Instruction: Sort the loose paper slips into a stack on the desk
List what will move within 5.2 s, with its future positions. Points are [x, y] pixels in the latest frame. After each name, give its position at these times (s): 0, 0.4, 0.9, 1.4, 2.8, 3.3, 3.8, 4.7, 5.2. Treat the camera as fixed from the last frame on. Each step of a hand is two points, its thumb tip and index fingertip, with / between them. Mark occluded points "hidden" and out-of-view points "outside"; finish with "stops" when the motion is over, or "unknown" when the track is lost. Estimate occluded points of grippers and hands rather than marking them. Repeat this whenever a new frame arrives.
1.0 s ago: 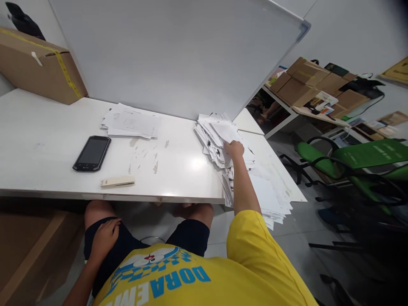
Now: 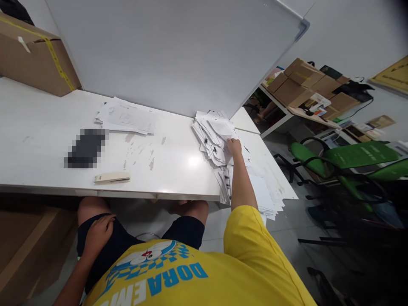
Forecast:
bunch of slips with printed text lines: [223, 131] [223, 131] [223, 131] [220, 130] [205, 159] [220, 161] [211, 156] [188, 173] [187, 171]
left hand: [111, 221]/[116, 217] [112, 221]/[116, 217] [112, 221]/[116, 217] [112, 221]/[116, 217] [199, 165]/[203, 167] [208, 149]/[213, 152] [201, 148]/[197, 138] [176, 176]/[171, 178] [170, 177]/[167, 179]

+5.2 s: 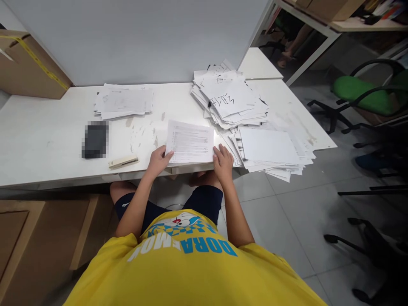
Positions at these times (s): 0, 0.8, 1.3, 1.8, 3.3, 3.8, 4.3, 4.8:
bunch of slips with printed text lines: [190, 143] [170, 164] [171, 169] [170, 172] [189, 93] [123, 104] [128, 100] [128, 100]
left hand: [172, 152]/[171, 155] [146, 174]/[145, 183] [148, 182]/[149, 192] [139, 184]/[138, 184] [135, 161]/[135, 156] [133, 162]/[133, 158] [134, 157]/[130, 151] [135, 158]/[130, 152]
right hand: [214, 155]/[212, 148] [190, 164]/[190, 163] [191, 167]/[193, 168] [189, 170]/[190, 170] [198, 118]/[199, 122] [140, 102]/[144, 98] [220, 131]/[227, 123] [257, 150]/[257, 149]

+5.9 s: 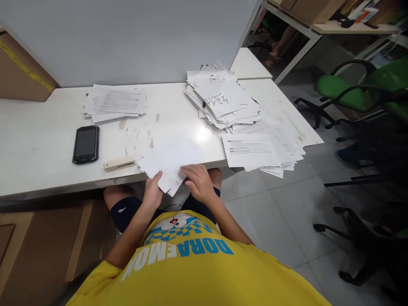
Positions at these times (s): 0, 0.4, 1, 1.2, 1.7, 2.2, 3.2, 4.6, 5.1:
bunch of blank white slips: [169, 165] [170, 172] [183, 146] [174, 148] [178, 142] [166, 168] [164, 165] [119, 102] [119, 102]
bunch of slips with large handwritten characters: [223, 97] [223, 97] [223, 97] [223, 97] [223, 97] [223, 97] [223, 97] [220, 97] [230, 104]
cream stapler: [119, 163] [119, 163] [119, 163] [119, 163] [119, 163] [117, 168] [124, 174] [120, 165] [121, 162]
left hand: [163, 170]/[161, 168] [157, 182]/[154, 180] [151, 161]/[151, 157] [154, 162]/[149, 150] [154, 155]/[152, 146] [119, 169]/[119, 160] [132, 173]/[133, 163] [128, 166]/[124, 158] [126, 165]/[124, 158]
right hand: [183, 180]/[178, 171] [193, 168]/[199, 163] [204, 151]/[207, 147] [197, 144]/[199, 137] [194, 146]/[193, 140] [185, 167]/[185, 163] [183, 162]/[183, 155] [214, 115]/[221, 106] [244, 124]/[243, 118]

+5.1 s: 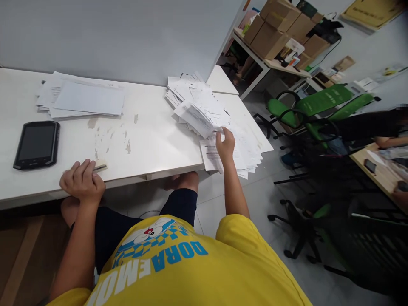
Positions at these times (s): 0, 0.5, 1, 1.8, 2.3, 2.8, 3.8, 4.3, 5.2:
bunch of slips with large handwritten characters: [208, 115] [227, 148] [221, 151] [219, 157] [193, 159] [160, 153] [141, 177] [144, 182] [149, 170]
cream stapler: [89, 168] [90, 167] [91, 168] [85, 171] [85, 171] [85, 171] [85, 171] [89, 176] [89, 177]
left hand: [96, 171]/[94, 163] [99, 174]/[94, 162] [99, 175]/[94, 162] [194, 163]/[196, 150] [178, 163]/[167, 145] [136, 153]/[124, 139] [93, 179]/[95, 164] [100, 183]/[106, 167] [102, 179]/[108, 169]
right hand: [219, 133]/[218, 128] [246, 165]/[243, 156] [232, 162]/[240, 161] [230, 172]/[236, 169] [211, 174]/[212, 171] [181, 155]/[182, 152] [163, 177]/[162, 165] [167, 180]/[165, 170] [170, 170]/[170, 161]

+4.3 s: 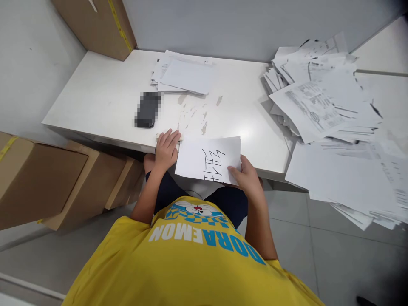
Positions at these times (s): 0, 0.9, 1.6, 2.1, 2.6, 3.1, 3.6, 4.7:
bunch of slips with large handwritten characters: [208, 160] [220, 150] [178, 71] [181, 67] stops
bunch of printed forms with oval stamp: [306, 109] [306, 109] [306, 109] [306, 109] [317, 102] [306, 108] [295, 116] [241, 146]
left hand: [174, 146]/[181, 135] [176, 144]/[180, 137] [172, 145]/[178, 134] [173, 142]/[176, 133] [171, 139]/[174, 131] [169, 139]/[172, 129] [170, 139]/[171, 129] [211, 138]/[220, 135]
right hand: [230, 167]/[232, 156] [240, 158]/[241, 148] [199, 81]/[209, 73] [231, 69]/[239, 55] [325, 96]/[330, 93] [317, 96]/[321, 89] [296, 101]/[314, 89] [256, 135]/[249, 140]

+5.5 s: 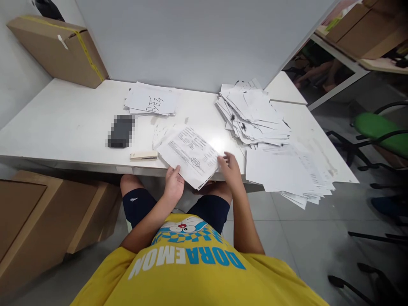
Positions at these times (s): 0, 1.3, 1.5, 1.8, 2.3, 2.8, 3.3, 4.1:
bunch of printed forms with oval stamp: [189, 156] [195, 161] [188, 173] [184, 174] [181, 174] [183, 173] [182, 173] [198, 108]
left hand: [182, 165]/[178, 158] [171, 164]/[163, 150] [166, 176]/[160, 164] [159, 177]/[158, 168] [153, 169]/[153, 156] [154, 164]/[152, 159] [155, 165]/[152, 158] [131, 125]/[118, 120]
right hand: [217, 157]/[219, 152] [217, 168]/[217, 162] [209, 177]/[209, 169] [204, 177]/[204, 169] [203, 176]/[204, 169] [204, 175]/[203, 168] [204, 176]/[202, 169] [212, 133]/[214, 130]

